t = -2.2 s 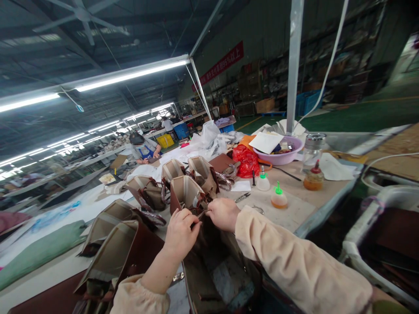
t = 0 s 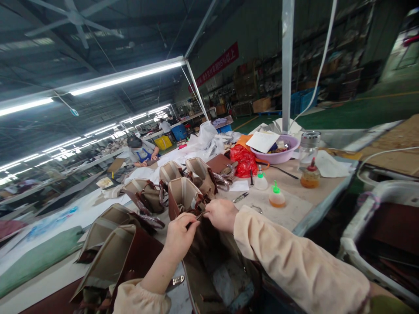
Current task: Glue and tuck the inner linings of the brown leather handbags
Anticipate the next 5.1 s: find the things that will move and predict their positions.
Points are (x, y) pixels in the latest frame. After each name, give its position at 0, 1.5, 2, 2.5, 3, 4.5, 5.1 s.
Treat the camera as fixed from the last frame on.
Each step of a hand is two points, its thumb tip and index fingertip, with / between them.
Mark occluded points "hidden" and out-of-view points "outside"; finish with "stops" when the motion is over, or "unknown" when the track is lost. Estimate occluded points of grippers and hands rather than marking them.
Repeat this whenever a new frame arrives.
left hand: (197, 221)/(198, 224) (195, 221)/(197, 227) (194, 220)/(197, 224) (194, 220)/(196, 223) (194, 223)/(189, 217) (195, 226)/(195, 223) (191, 231)/(189, 222)
right hand: (205, 214)/(209, 216) (201, 216)/(201, 217) (201, 215)/(201, 217) (200, 216)/(197, 216) (199, 215)/(199, 217) (196, 219)/(194, 221) (196, 218)/(197, 219)

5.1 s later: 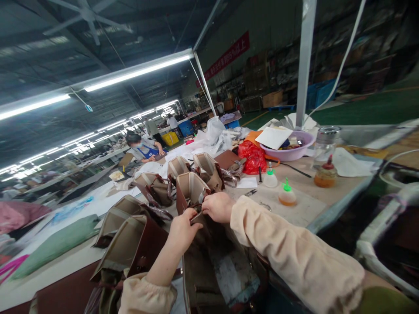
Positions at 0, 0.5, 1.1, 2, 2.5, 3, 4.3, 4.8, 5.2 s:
left hand: (199, 224)/(197, 216) (195, 222)/(195, 224) (196, 223)/(194, 225) (197, 220)/(197, 222) (194, 218)/(196, 222) (193, 219)/(196, 222) (196, 220)/(197, 220) (196, 219)/(195, 226) (195, 219)/(194, 225)

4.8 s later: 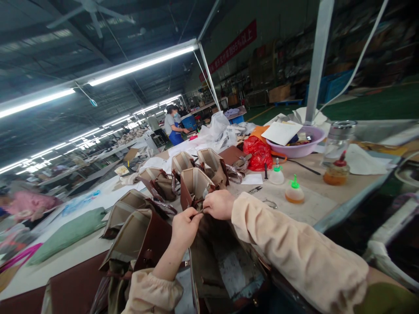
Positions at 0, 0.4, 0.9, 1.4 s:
left hand: (201, 214)/(200, 221) (200, 214)/(199, 220) (204, 224)/(206, 213) (205, 214)/(202, 217)
right hand: (204, 211)/(205, 211) (204, 212)/(205, 213) (216, 215)/(212, 206) (214, 209)/(215, 208)

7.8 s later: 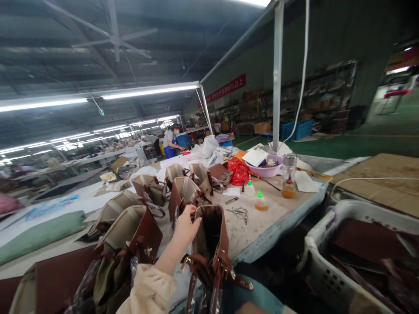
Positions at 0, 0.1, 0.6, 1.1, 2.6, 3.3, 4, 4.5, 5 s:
left hand: (198, 217)/(197, 209) (199, 217)/(198, 210) (197, 215)/(198, 210) (198, 213)/(201, 210) (199, 208)/(204, 208) (196, 214)/(195, 209) (195, 214)/(195, 210) (194, 214)/(196, 208) (199, 211)/(204, 212)
right hand: (226, 294)/(221, 296) (233, 285)/(233, 293) (211, 209)/(207, 202) (214, 205)/(208, 205) (208, 210)/(209, 213) (204, 206)/(205, 209) (202, 204)/(203, 207) (208, 206)/(204, 197) (210, 215)/(213, 215)

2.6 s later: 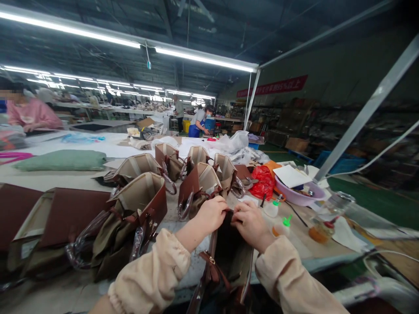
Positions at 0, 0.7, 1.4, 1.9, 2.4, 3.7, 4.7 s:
brown leather handbag with olive lining: (229, 260) (224, 258) (225, 258) (224, 257) (223, 261) outside outside
left hand: (225, 212)/(230, 214) (219, 217)/(220, 210) (219, 216)/(219, 212) (218, 216)/(221, 209) (223, 215)/(226, 217) outside outside
right hand: (234, 219)/(235, 223) (230, 212)/(230, 215) (228, 208)/(228, 212) (234, 214)/(232, 201) (234, 225)/(236, 226) unknown

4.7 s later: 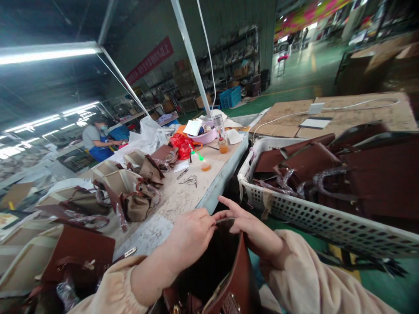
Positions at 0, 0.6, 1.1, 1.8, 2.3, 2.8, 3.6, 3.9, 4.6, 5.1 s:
brown leather handbag with olive lining: (215, 272) (216, 271) (218, 274) (211, 282) (208, 289) (207, 287) (205, 289) (204, 287) (218, 285) (210, 284)
left hand: (214, 226)/(216, 228) (216, 226)/(217, 231) (216, 232)/(219, 233) (214, 233)/(216, 234) (215, 232)/(216, 234) (208, 238)/(213, 231) (211, 236)/(210, 232) (208, 239)/(209, 233) (211, 239)/(216, 230) (203, 244)/(208, 228)
right hand: (235, 232)/(217, 199) (236, 232)/(218, 200) (235, 223)/(229, 225) (223, 219)/(225, 225) (225, 221)/(227, 225) (233, 229)/(232, 234) (220, 230)/(220, 230) (220, 223)/(221, 226) (232, 232)/(232, 238) (222, 229)/(220, 231)

